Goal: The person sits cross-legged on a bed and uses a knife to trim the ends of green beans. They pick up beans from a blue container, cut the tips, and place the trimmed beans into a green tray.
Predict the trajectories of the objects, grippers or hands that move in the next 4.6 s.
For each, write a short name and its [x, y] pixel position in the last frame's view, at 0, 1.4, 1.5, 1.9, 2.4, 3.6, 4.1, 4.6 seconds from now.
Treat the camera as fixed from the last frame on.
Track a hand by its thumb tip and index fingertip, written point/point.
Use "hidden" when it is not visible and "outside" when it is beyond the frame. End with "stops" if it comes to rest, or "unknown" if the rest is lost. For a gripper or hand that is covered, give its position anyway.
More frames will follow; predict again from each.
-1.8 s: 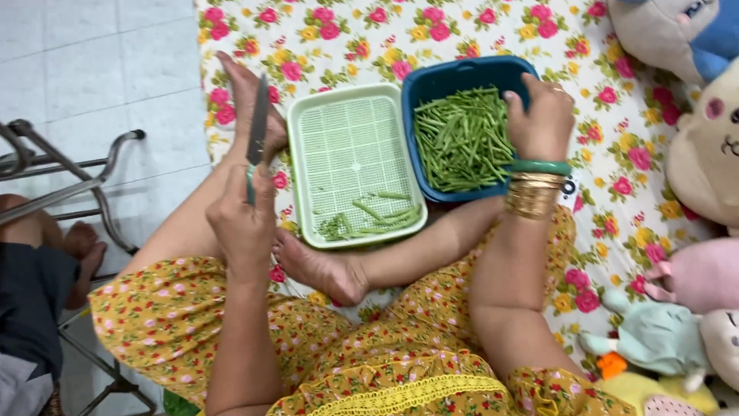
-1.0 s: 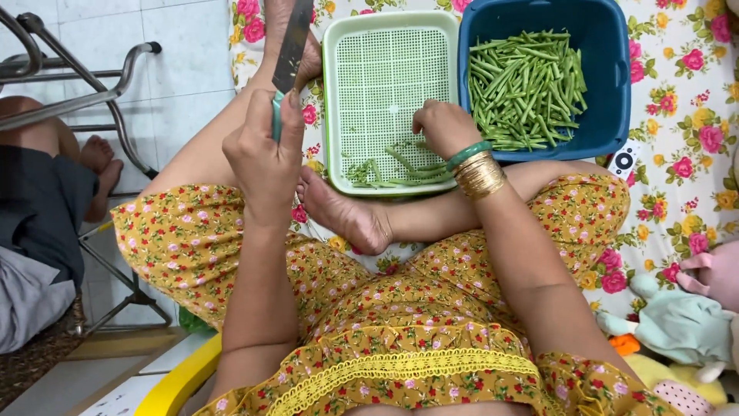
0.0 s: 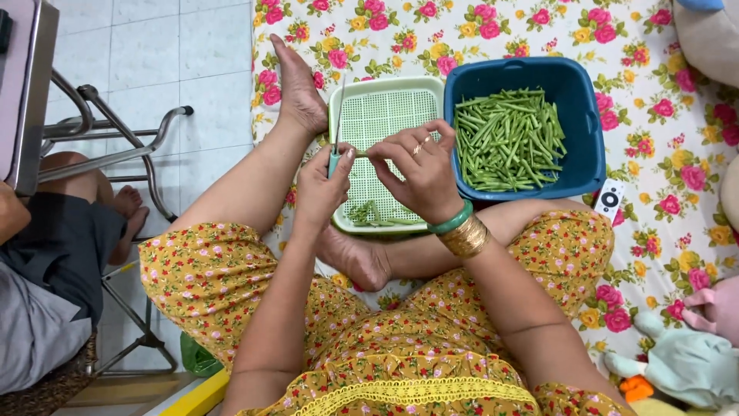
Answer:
knife with teal handle: [337, 129] [426, 172] [427, 171] [425, 172] [425, 170] [397, 152] [395, 150] [391, 143]
long green bean: [365, 154] [455, 114] [457, 113] [457, 116] [454, 120] [419, 100] [409, 108] [397, 118]
left hand: [350, 152]/[354, 151] [416, 196]/[399, 194] [416, 195]/[399, 194] [414, 194]/[398, 193] [414, 191]/[396, 191] [390, 176]/[373, 179] [387, 173]/[370, 178] [381, 169]/[365, 177]
right hand: [374, 150]/[369, 152] [461, 95]/[434, 102] [462, 95]/[435, 98] [462, 96]/[435, 100] [457, 98]/[433, 103] [424, 136]/[420, 97] [414, 142]/[409, 104] [405, 149]/[396, 113]

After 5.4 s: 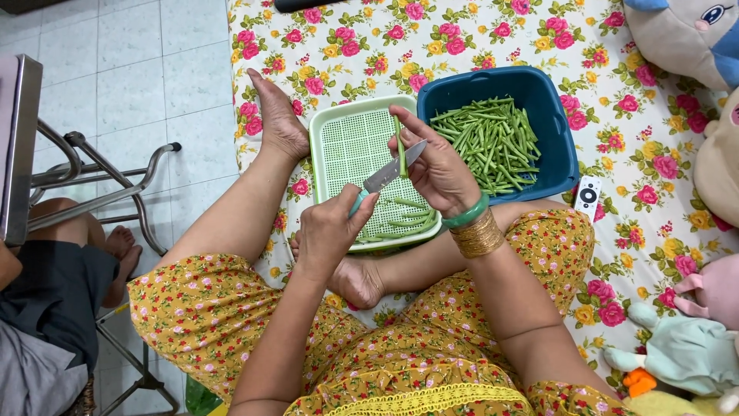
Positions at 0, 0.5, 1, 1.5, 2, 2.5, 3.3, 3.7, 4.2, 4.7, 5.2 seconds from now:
knife with teal handle: [386, 174] [382, 174] [375, 171] [372, 169] [373, 170] [372, 169] [343, 144] [293, 153] [276, 174] [279, 168] [281, 170]
long green bean: [401, 147] [395, 151] [388, 149] [381, 153] [382, 156] [381, 158] [368, 172] [368, 267] hidden hidden hidden
left hand: [375, 200]/[358, 203] [373, 198]/[355, 201] [367, 197]/[348, 201] [364, 194]/[347, 197] [365, 194]/[349, 199] [366, 193]/[349, 200] [346, 168]/[333, 181] [294, 171]/[290, 187] [279, 188]/[280, 197] [279, 189]/[279, 205] [283, 190]/[281, 208]
right hand: [403, 134]/[395, 108] [399, 136]/[388, 113] [395, 168]/[382, 111] [385, 176]/[379, 117] [390, 160]/[377, 120] [387, 165]/[376, 121] [372, 167]/[361, 139] [370, 208]/[365, 201] [375, 277]/[367, 269] [414, 207]/[408, 197] [418, 192]/[411, 184]

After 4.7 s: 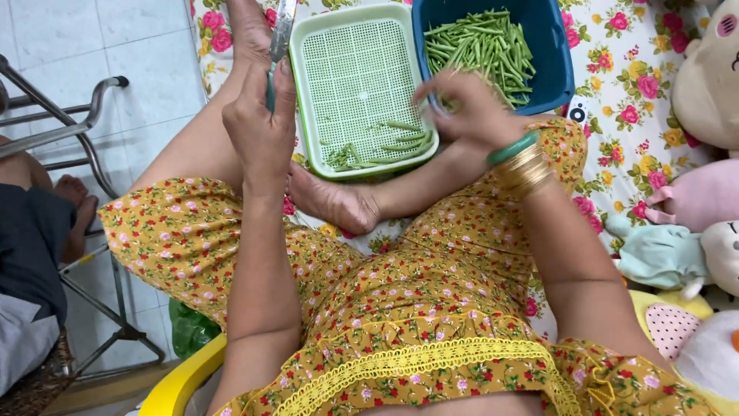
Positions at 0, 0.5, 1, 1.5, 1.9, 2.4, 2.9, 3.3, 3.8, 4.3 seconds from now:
knife with teal handle: [279, 42] [282, 46] [289, 31] [318, 38] [320, 46] [389, 70] [395, 71] stops
green bean: [401, 125] [401, 125] [401, 125] [339, 73] [377, 2] outside outside stops
left hand: [282, 67]/[279, 94] [286, 69]/[281, 99] [294, 65]/[288, 89] [331, 66]/[314, 65] [322, 73]/[322, 91] [378, 96]/[368, 101] [388, 96]/[373, 102] stops
right hand: [420, 111]/[413, 100] [418, 102]/[411, 93] [409, 118]/[411, 118] [347, 65]/[342, 55] outside outside outside outside outside outside

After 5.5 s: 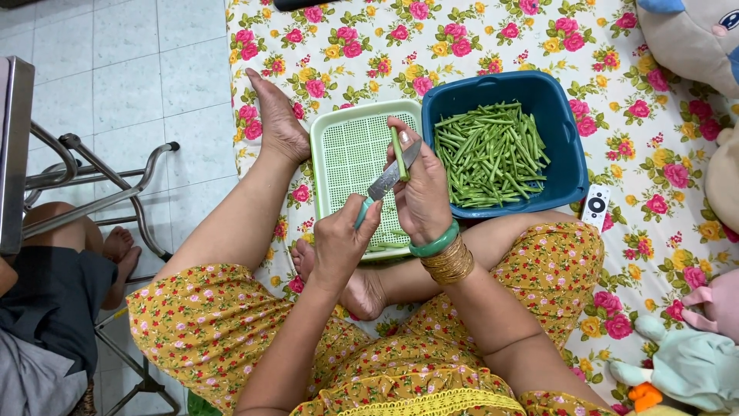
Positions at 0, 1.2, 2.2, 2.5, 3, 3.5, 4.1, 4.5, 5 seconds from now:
knife with teal handle: [386, 181] [374, 176] [345, 158] [344, 158] [292, 144] [291, 151] [290, 165] [292, 167] [340, 167]
green bean: [398, 153] [383, 163] [353, 156] [350, 157] [356, 171] hidden hidden hidden hidden
green bean: hidden hidden hidden hidden hidden [415, 227] [415, 227] [399, 224] [375, 220]
left hand: [377, 206]/[366, 217] [367, 201]/[356, 213] [346, 185]/[329, 198] [344, 182]/[325, 194] [293, 170]/[285, 187] [292, 178]/[287, 188] [293, 181]/[287, 197] [295, 184]/[289, 196] [364, 200]/[339, 207]
right hand: [405, 136]/[393, 117] [388, 146]/[371, 132] [359, 169]/[354, 159] [358, 171]/[352, 162] [373, 181]/[364, 172] [545, 118]/[546, 105] [419, 211]/[423, 215] [417, 214]/[417, 217] [367, 213]/[362, 203]

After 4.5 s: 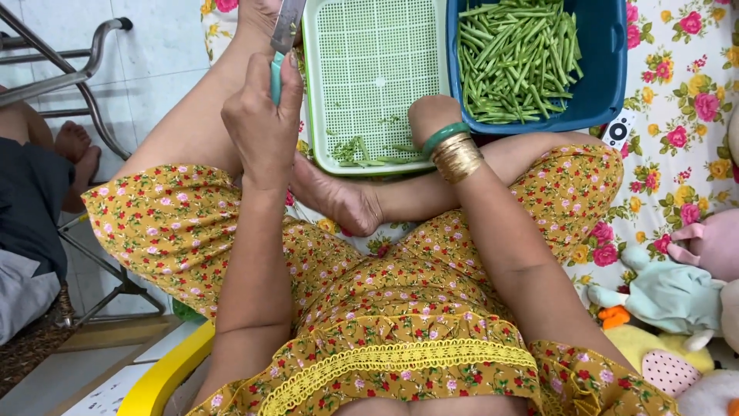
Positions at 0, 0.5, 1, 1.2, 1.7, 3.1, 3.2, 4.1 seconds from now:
knife with teal handle: [283, 37] [344, 48] [357, 50] [398, 78] [428, 97] [432, 92] stops
green bean: [409, 132] [386, 121] [415, 52] [447, 28] [466, 30] [465, 37] [465, 37] [458, 47]
left hand: [288, 62]/[279, 81] [372, 96]/[339, 104] [359, 86]/[341, 112] [389, 110]/[372, 127] [411, 127]/[388, 134] [420, 123]/[393, 129] [421, 123]/[393, 131] [413, 119]/[388, 124]
right hand: [422, 127]/[421, 131] [375, 113]/[369, 100] [417, 41]/[407, 14] [450, 9]/outside [474, 6]/outside [474, 11]/outside [475, 10]/outside [469, 18]/[451, 3]

